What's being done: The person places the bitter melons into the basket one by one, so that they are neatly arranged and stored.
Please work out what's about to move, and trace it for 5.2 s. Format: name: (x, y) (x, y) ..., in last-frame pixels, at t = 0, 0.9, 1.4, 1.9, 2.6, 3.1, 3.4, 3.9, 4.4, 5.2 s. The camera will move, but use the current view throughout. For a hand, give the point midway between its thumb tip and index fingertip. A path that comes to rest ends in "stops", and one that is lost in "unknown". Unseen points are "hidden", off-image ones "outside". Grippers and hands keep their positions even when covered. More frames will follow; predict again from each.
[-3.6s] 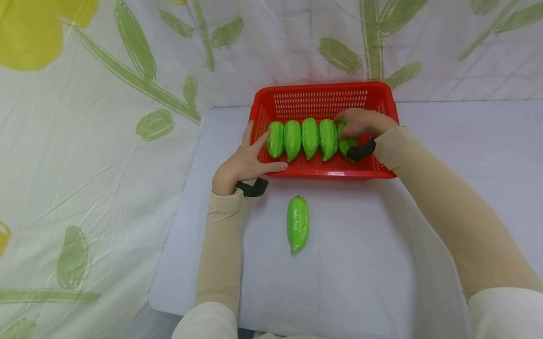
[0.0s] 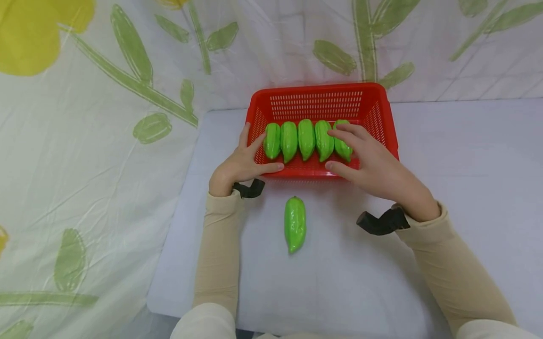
green bitter melon: (294, 223) (294, 223) (294, 223) (294, 223) (294, 225) (294, 226) (294, 226) (296, 220) (306, 208) (337, 176)
right hand: (323, 150) (295, 188) (285, 205) (279, 210) (280, 216) (280, 217) (280, 216) (281, 210) (291, 198) (324, 164)

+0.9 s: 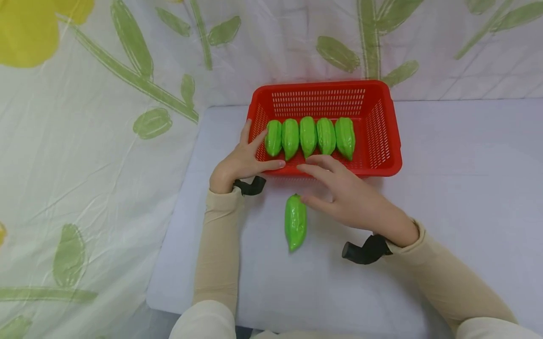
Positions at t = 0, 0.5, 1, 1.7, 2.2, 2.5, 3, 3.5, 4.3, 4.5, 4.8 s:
green bitter melon: (295, 222) (295, 222) (295, 222) (295, 223) (295, 224) (295, 224) (298, 219) (308, 206) (339, 174) (348, 166) (358, 158)
right hand: (297, 186) (286, 203) (281, 208) (281, 214) (281, 215) (281, 214) (283, 208) (293, 196) (327, 162) (335, 154) (347, 145)

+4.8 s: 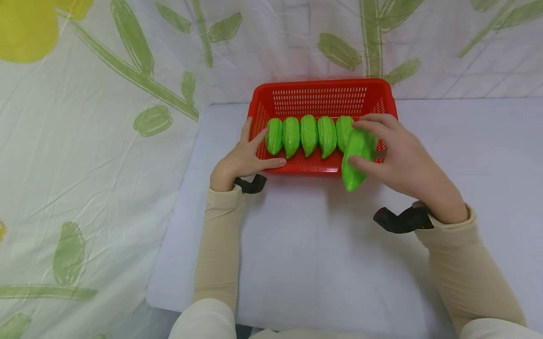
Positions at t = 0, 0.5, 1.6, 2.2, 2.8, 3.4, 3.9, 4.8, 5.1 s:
green bitter melon: (359, 156) (389, 139) (391, 123) (368, 124) (363, 129) (366, 132) stops
right hand: (349, 143) (381, 125) (381, 107) (351, 111) (346, 121) (351, 126) (349, 126) (342, 106) (353, 104)

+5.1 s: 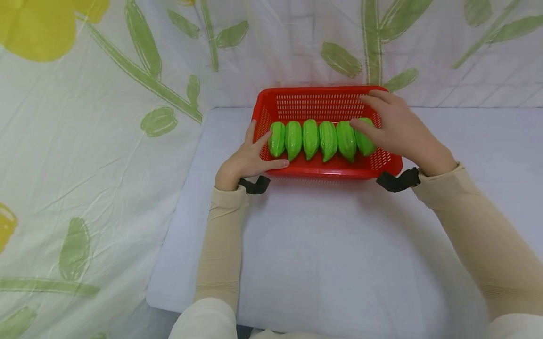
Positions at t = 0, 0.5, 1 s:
right hand: (353, 110) (362, 124) (359, 127)

